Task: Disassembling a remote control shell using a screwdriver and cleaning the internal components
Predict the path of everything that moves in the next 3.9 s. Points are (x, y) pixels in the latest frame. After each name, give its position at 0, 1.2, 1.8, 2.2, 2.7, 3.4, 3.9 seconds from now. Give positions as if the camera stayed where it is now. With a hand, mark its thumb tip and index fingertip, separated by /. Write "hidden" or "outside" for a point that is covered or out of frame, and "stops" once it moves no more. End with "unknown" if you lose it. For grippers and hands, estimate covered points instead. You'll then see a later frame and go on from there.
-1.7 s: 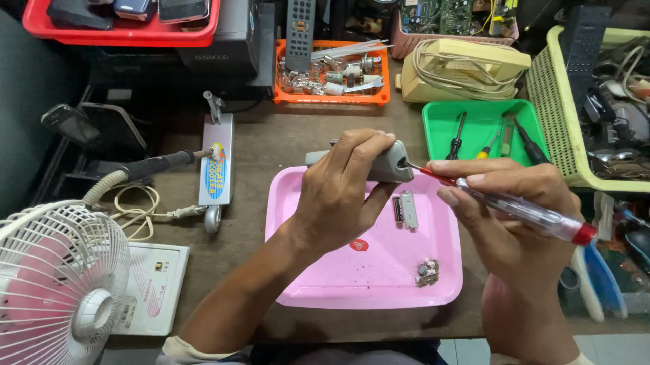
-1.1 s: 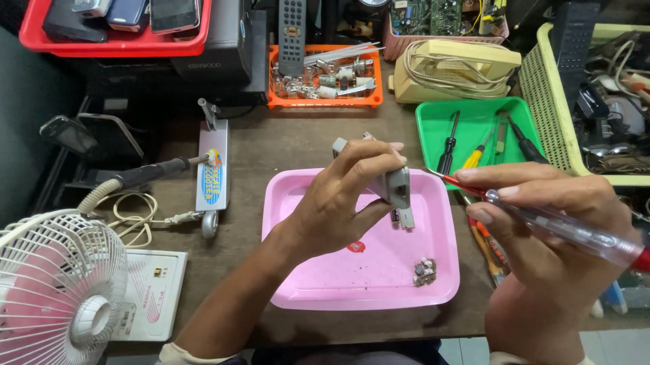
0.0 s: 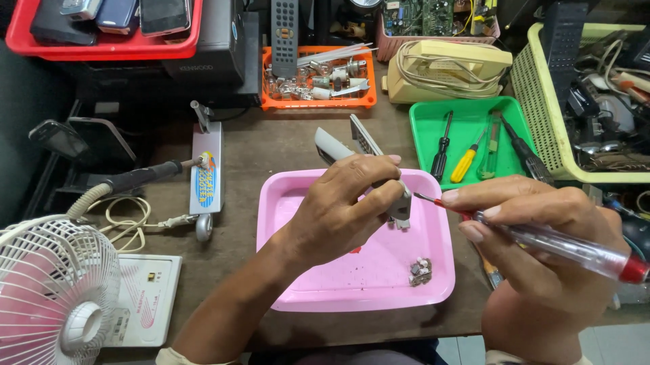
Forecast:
light grey remote control: (364, 152) (363, 163) (375, 167) (378, 173) (390, 192) (388, 214) (374, 201)
red and clear tester screwdriver: (533, 235) (528, 213) (532, 207) (533, 205) (499, 158) (480, 141) (522, 133)
left hand: (388, 190)/(397, 190) (400, 196)/(411, 202) (410, 209)/(420, 210) (400, 206)/(420, 213) (400, 237)/(417, 214) (393, 237)/(403, 198) (360, 163)/(357, 128)
right hand: (467, 232)/(495, 218) (469, 223)/(486, 204) (474, 224)/(487, 202) (478, 226)/(487, 204) (468, 189)/(466, 171) (457, 155)/(453, 146) (496, 138)/(495, 121)

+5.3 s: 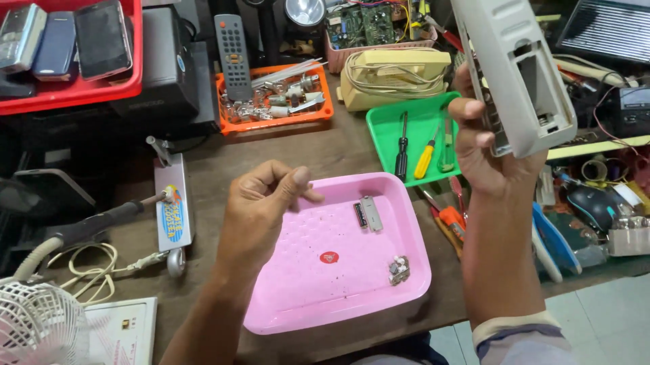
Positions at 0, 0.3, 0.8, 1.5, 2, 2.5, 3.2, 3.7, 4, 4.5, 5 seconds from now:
light grey remote control: (511, 69) (352, 148) (307, 187) (308, 175) (316, 175) (319, 177) (318, 184) (324, 184) stops
red and clear tester screwdriver: (454, 41) (402, 134) (391, 140) (361, 164) (382, 139) (376, 149) (392, 161) (404, 156) (407, 154) (408, 149) (403, 158)
left hand: (306, 172)/(305, 193) (310, 180)/(297, 128) (276, 157)/(282, 130) (275, 163)/(275, 133) (277, 156)/(287, 153) (278, 152)/(291, 153) (276, 149)/(304, 145) (284, 153)/(305, 153) (283, 152)/(306, 154) (286, 151)/(306, 156) (289, 153)/(311, 154)
right hand: (526, 103)/(490, 57) (383, 180)/(382, 128) (387, 212)/(377, 124) (355, 219)/(344, 175) (355, 190)/(362, 155) (352, 206)/(354, 163) (371, 226)/(373, 178) (371, 220)/(384, 171) (371, 207)/(385, 169) (372, 199)/(387, 165) (368, 219)/(381, 176)

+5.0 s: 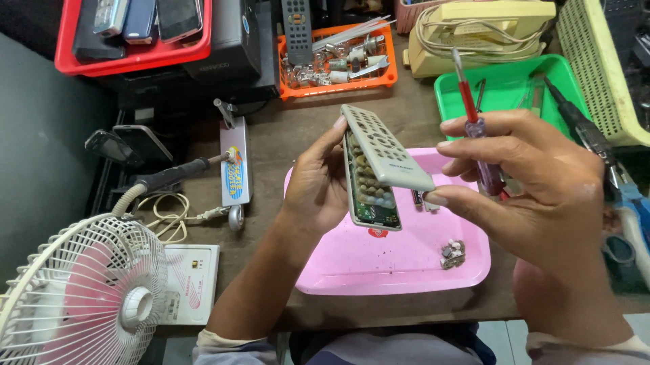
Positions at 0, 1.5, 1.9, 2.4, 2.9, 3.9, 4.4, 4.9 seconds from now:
light grey remote control: (381, 160) (371, 164) (388, 160) (388, 169) (378, 172) (348, 190) (348, 177) (344, 160)
red and clear tester screwdriver: (475, 130) (471, 106) (438, 142) (429, 155) (430, 158) (420, 174) (417, 185) (417, 180)
left hand: (345, 120)/(368, 123) (349, 130)/(367, 109) (382, 173)/(383, 112) (387, 192)/(378, 117) (345, 159)/(361, 99) (316, 122)/(354, 112) (387, 178)/(362, 100) (371, 151)/(342, 103)
right hand: (425, 197)/(445, 150) (467, 151)/(450, 128) (403, 185)/(411, 136) (395, 199)/(396, 145) (398, 201)/(397, 143) (407, 182)/(399, 152) (409, 190)/(394, 159) (404, 189)/(398, 154)

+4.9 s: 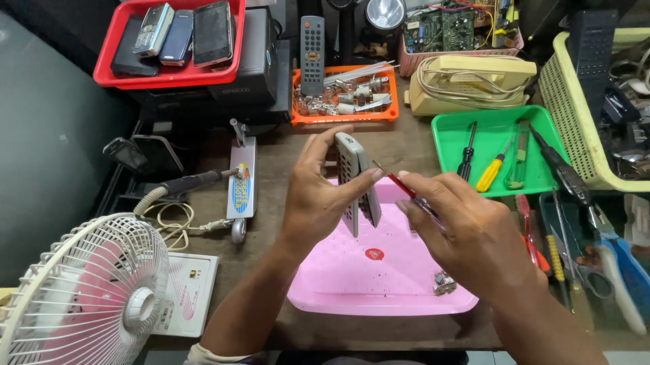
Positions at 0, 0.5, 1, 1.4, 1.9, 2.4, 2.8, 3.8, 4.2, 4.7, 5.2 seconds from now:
light grey remote control: (353, 178) (352, 174) (350, 171) (358, 170) (353, 174) (352, 177) (350, 178) (348, 178) (344, 177) (341, 163) (332, 158)
red and clear tester screwdriver: (418, 200) (402, 204) (394, 199) (405, 203) (409, 209) (400, 203) (395, 200) (392, 196) (378, 190) (394, 197) (378, 186)
left hand: (379, 172)/(355, 128) (381, 170)/(345, 128) (379, 168)/(343, 126) (383, 175)/(359, 128) (379, 170)/(351, 130) (379, 167)/(348, 130) (379, 169)/(346, 131) (376, 168)/(345, 133) (371, 167)/(344, 133) (376, 168)/(318, 120) (369, 161)/(329, 126)
right hand: (406, 207)/(402, 176) (402, 211)/(387, 180) (390, 205)/(383, 175) (400, 210)/(382, 179) (407, 217)/(387, 182) (397, 212)/(383, 178) (394, 207)/(382, 174) (385, 204)/(374, 171) (386, 202)/(375, 172) (389, 206)/(375, 172) (384, 201)/(374, 171)

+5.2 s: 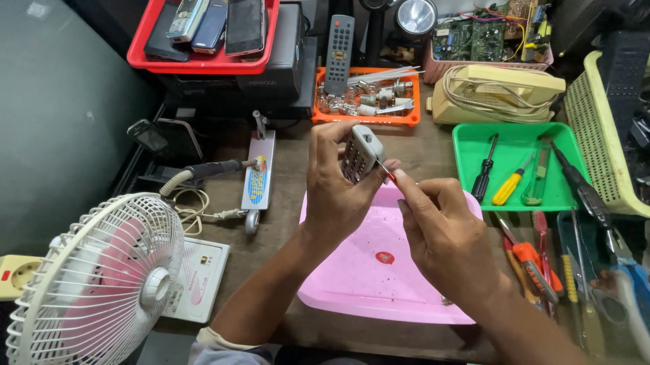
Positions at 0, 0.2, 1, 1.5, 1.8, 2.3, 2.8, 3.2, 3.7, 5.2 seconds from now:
light grey remote control: (360, 156) (358, 154) (361, 156) (362, 157) (364, 159) (364, 159) (367, 160) (364, 156) (398, 185) (417, 217)
red and clear tester screwdriver: (401, 189) (401, 192) (412, 200) (411, 201) (408, 200) (415, 202) (412, 201) (417, 207) (431, 184) hidden
left hand: (396, 162)/(359, 125) (392, 161)/(357, 126) (395, 162)/(351, 140) (395, 161)/(352, 141) (397, 161)/(357, 145) (397, 165)/(355, 143) (400, 169)/(353, 142) (396, 165)/(353, 137) (417, 195)/(388, 150) (372, 160)/(405, 134)
right hand: (406, 204)/(399, 173) (405, 207)/(397, 170) (406, 208)/(401, 175) (405, 207)/(399, 173) (404, 207)/(398, 173) (421, 204)/(397, 179) (416, 206)/(392, 179) (411, 216)/(398, 180) (398, 218)/(415, 171) (441, 205)/(397, 168)

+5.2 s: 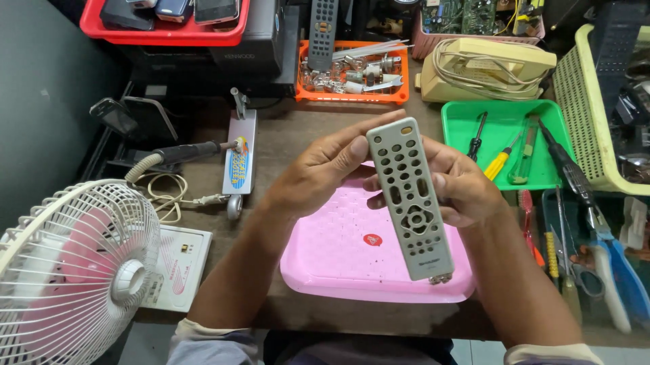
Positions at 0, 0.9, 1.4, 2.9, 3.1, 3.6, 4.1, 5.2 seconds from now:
light grey remote control: (409, 198) (377, 179) (378, 222) (374, 212) (375, 212) (380, 215) stops
red and clear tester screwdriver: hidden (439, 121) (406, 206) (406, 212) stops
left hand: (363, 137)/(397, 109) (370, 153)/(373, 115) (374, 201)/(362, 168) (382, 225)/(373, 183) (382, 224)/(372, 182) (385, 229)/(377, 188) (392, 234)/(386, 198) (393, 228)/(380, 194)
right hand: (435, 184)/(388, 147) (436, 129)/(426, 138) (378, 223)/(386, 204) (384, 234)/(384, 198) (385, 232)/(384, 199) (387, 231)/(383, 196) (384, 229)/(382, 194) (383, 234)/(381, 194)

